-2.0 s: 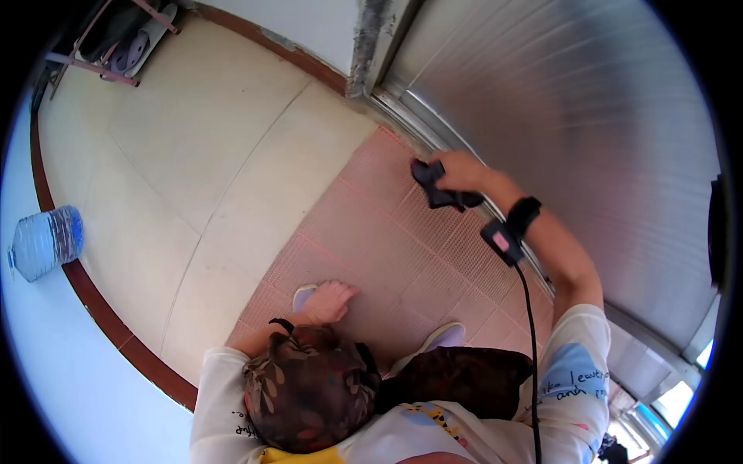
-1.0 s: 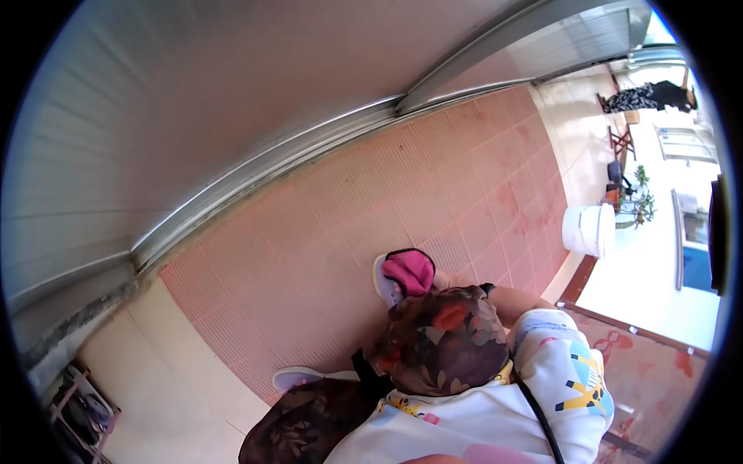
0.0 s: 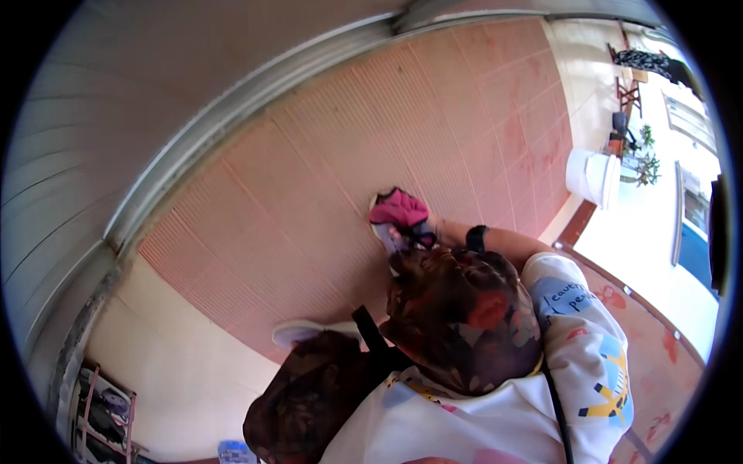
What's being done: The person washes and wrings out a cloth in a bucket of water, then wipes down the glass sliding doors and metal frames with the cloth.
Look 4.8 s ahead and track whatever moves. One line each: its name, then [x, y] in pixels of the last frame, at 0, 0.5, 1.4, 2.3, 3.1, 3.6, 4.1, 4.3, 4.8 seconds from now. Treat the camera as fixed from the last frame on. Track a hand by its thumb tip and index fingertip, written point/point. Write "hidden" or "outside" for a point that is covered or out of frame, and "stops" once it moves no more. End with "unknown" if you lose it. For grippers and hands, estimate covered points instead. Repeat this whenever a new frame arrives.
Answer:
pink and gray cleaning cloth: [401, 213] [401, 215] [653, 304] [710, 195] [656, 203] [613, 182] [593, 168] [605, 173] [594, 176]
left hand: [308, 323]/[303, 330] [317, 338]/[307, 346] [653, 306]/[645, 297] unknown
right hand: [391, 211]/[381, 215] [394, 214]/[383, 217] [648, 287]/[633, 280] [705, 227]/[701, 217] [654, 223]/[651, 220] [611, 201]/[603, 202] [592, 172]/[587, 173] [613, 174]/[609, 174] [591, 181]/[589, 183]

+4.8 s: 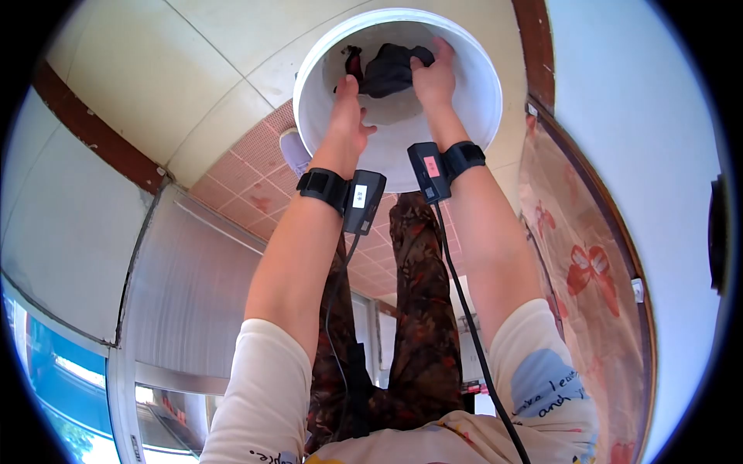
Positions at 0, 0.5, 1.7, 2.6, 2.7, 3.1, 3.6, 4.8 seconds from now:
pink and gray cleaning cloth: [388, 68] [387, 103] [386, 85] [388, 90] [382, 76] [374, 100] [383, 81] [373, 74]
left hand: [348, 71]/[351, 78] [382, 123]/[379, 97] [358, 60]/[367, 68] [348, 68]/[362, 77] [333, 76]/[349, 87] [341, 73]/[353, 73] [339, 74]/[353, 84] [357, 77]/[354, 82]
right hand: [404, 61]/[415, 50] [403, 72]/[396, 77] [390, 53]/[404, 57] [403, 48]/[423, 46] [404, 49]/[437, 45] [367, 104]/[377, 107] [397, 57]/[418, 52] [405, 82]/[412, 66]

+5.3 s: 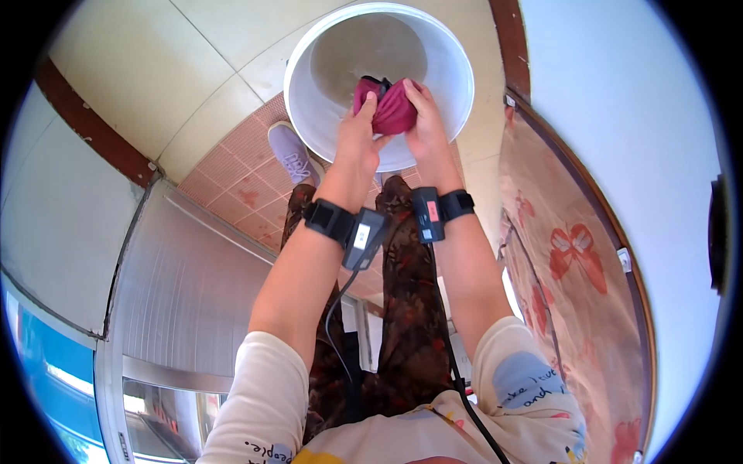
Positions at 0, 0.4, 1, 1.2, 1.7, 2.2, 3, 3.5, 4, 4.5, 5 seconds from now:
pink and gray cleaning cloth: [389, 106] [386, 122] [383, 114] [381, 118] [384, 109] [380, 105] [456, 381] outside outside outside outside
left hand: [374, 94]/[378, 98] [399, 109]/[395, 120] [383, 111]/[403, 111] [391, 119]/[402, 121] [400, 135]/[390, 139] [391, 125]/[380, 128] [436, 387]/[451, 356] outside outside outside outside
right hand: [409, 78]/[402, 77] [383, 78]/[380, 80] [387, 85]/[366, 66] [383, 96]/[369, 74] [363, 84]/[361, 78] [370, 79]/[368, 76] [511, 399]/[515, 354] outside unknown

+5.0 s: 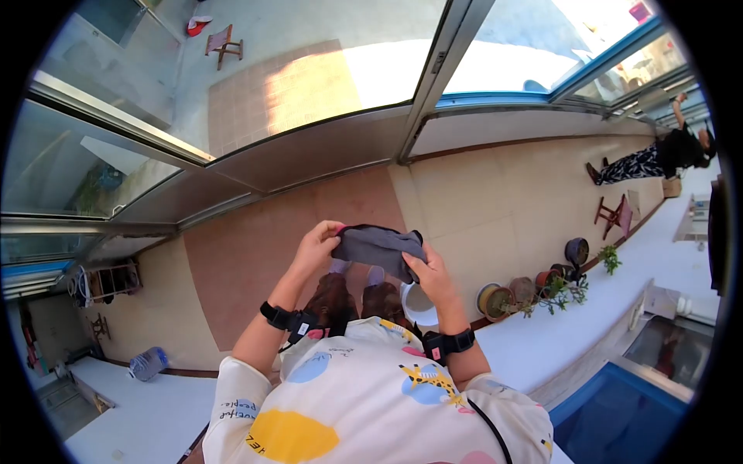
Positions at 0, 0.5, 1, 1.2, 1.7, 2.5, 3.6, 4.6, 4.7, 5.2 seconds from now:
pink and gray cleaning cloth: [377, 248] [332, 232] [301, 193] [303, 179] [337, 98] [342, 51] hidden [447, 44] outside [442, 45]
left hand: [339, 247]/[346, 235] [282, 219]/[283, 206] [257, 177]/[264, 168] [257, 156]/[265, 142] [290, 85]/[289, 69] [315, 49]/[324, 55] [273, 146]/[276, 137] [260, 150]/[265, 142] [261, 150]/[266, 143] [255, 184]/[258, 178]
right hand: [399, 257]/[399, 239] [364, 229]/[368, 212] [347, 213]/[370, 175] [348, 204]/[346, 170] [393, 93]/[395, 85] [359, 57]/[353, 48] unknown

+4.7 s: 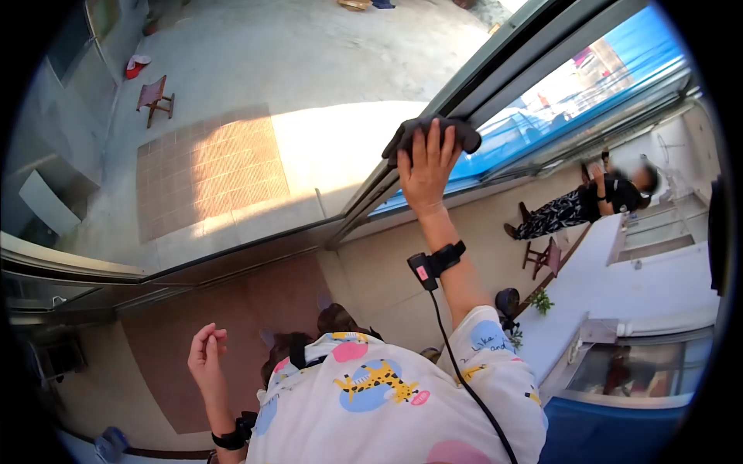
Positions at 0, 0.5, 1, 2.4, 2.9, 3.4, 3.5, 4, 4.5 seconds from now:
pink and gray cleaning cloth: [431, 136] [390, 174] [403, 159] hidden outside hidden hidden hidden hidden
left hand: [209, 330]/[212, 319] [211, 358]/[211, 347] [217, 367]/[215, 358] [248, 302]/[245, 286] [265, 296]/[266, 281] [278, 265]/[279, 249] [275, 277]/[272, 260] [225, 319]/[222, 302] [187, 329]/[183, 312]
right hand: [419, 122]/[438, 95] [371, 181]/[385, 164] [384, 171]/[411, 164] unknown

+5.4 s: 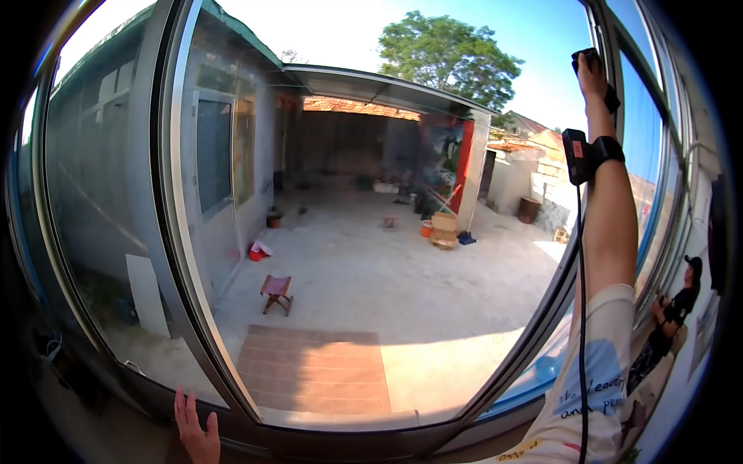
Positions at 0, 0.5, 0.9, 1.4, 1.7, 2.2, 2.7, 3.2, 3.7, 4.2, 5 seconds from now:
pink and gray cleaning cloth: [592, 72] outside [557, 18] outside outside [212, 102] outside [306, 252] [463, 5] [452, 282] [499, 339]
left hand: [207, 402]/[190, 376] [195, 164]/[176, 133] [168, 145]/[159, 111] [195, 162]/[179, 116] unknown
right hand: [582, 51]/[597, 52] outside [579, 30]/[587, 27] outside unknown

